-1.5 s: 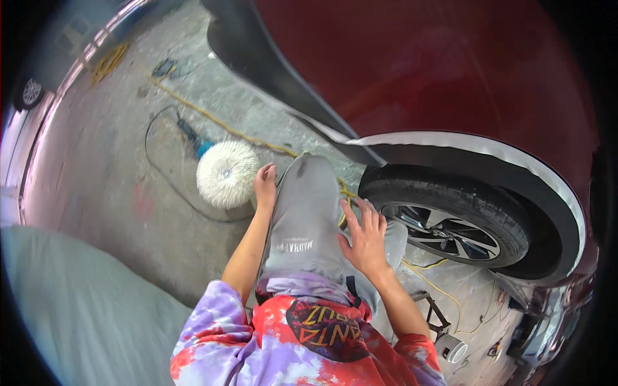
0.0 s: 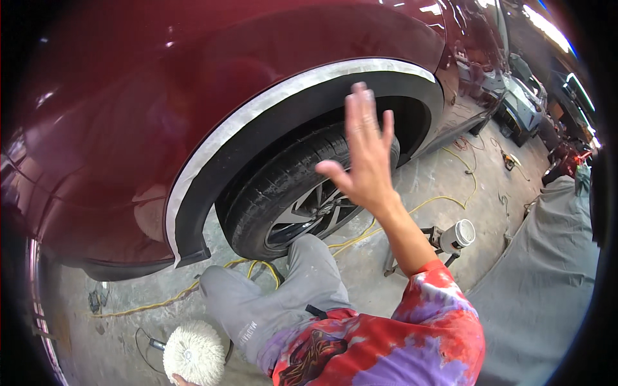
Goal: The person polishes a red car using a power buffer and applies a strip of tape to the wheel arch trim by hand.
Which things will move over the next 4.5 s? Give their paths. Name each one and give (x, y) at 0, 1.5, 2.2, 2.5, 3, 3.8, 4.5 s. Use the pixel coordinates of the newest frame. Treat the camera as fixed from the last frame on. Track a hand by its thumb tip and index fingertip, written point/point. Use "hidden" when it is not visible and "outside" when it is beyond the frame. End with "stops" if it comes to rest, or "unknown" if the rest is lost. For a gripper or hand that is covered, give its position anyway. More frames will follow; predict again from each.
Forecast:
blue power buffer with white wool pad: (187, 353) (255, 331) (244, 340) (247, 339) (235, 336) (303, 321) (224, 367)
left hand: (179, 372)/(176, 374) (280, 326)/(254, 327) (277, 333)/(241, 322) (280, 341)/(249, 319) (275, 331)/(248, 310) (291, 322)/(281, 306) (260, 368)/(255, 358)
right hand: (319, 156)/(363, 87) (282, 146)/(330, 66) (220, 235)/(230, 132) (245, 251)/(233, 186) (234, 241)/(224, 170) (256, 230)/(264, 151) (344, 190)/(363, 154)

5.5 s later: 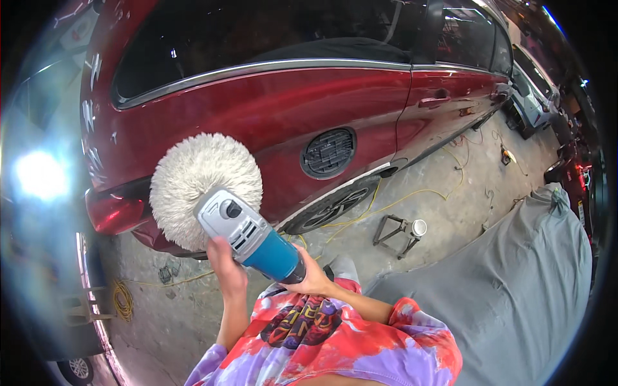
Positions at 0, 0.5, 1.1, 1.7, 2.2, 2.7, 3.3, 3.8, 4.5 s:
blue power buffer with white wool pad: (233, 224) (341, 156) (300, 165) (251, 194) (340, 161) (192, 190) (134, 204) (103, 157) (110, 154)
left hand: (201, 236)/(218, 216) (349, 152)/(338, 146) (298, 165)/(290, 157) (214, 206)/(228, 185) (343, 162)/(332, 156) (159, 217)/(168, 196) (104, 230)/(112, 203) (60, 180)/(73, 157) (73, 184)/(91, 149)
right hand: (280, 285)/(289, 241) (330, 237)/(342, 211) (317, 249)/(329, 208) (337, 268)/(334, 206) (366, 254)/(375, 213) (291, 245)/(280, 184) (232, 244)/(213, 182) (185, 229)/(177, 164) (207, 224)/(204, 113)

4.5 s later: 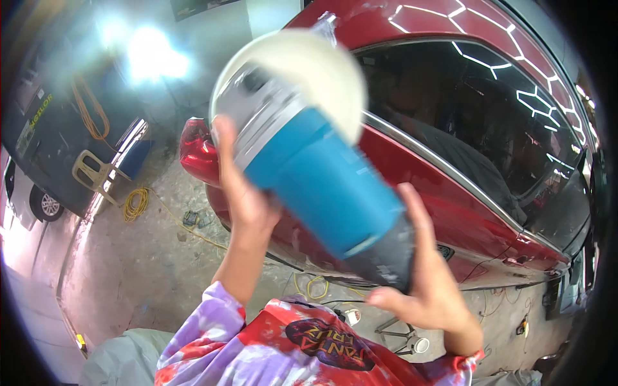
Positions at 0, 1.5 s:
blue power buffer with white wool pad: (294, 140) (278, 133)
right hand: (362, 300)/(407, 187) (409, 291)/(440, 169)

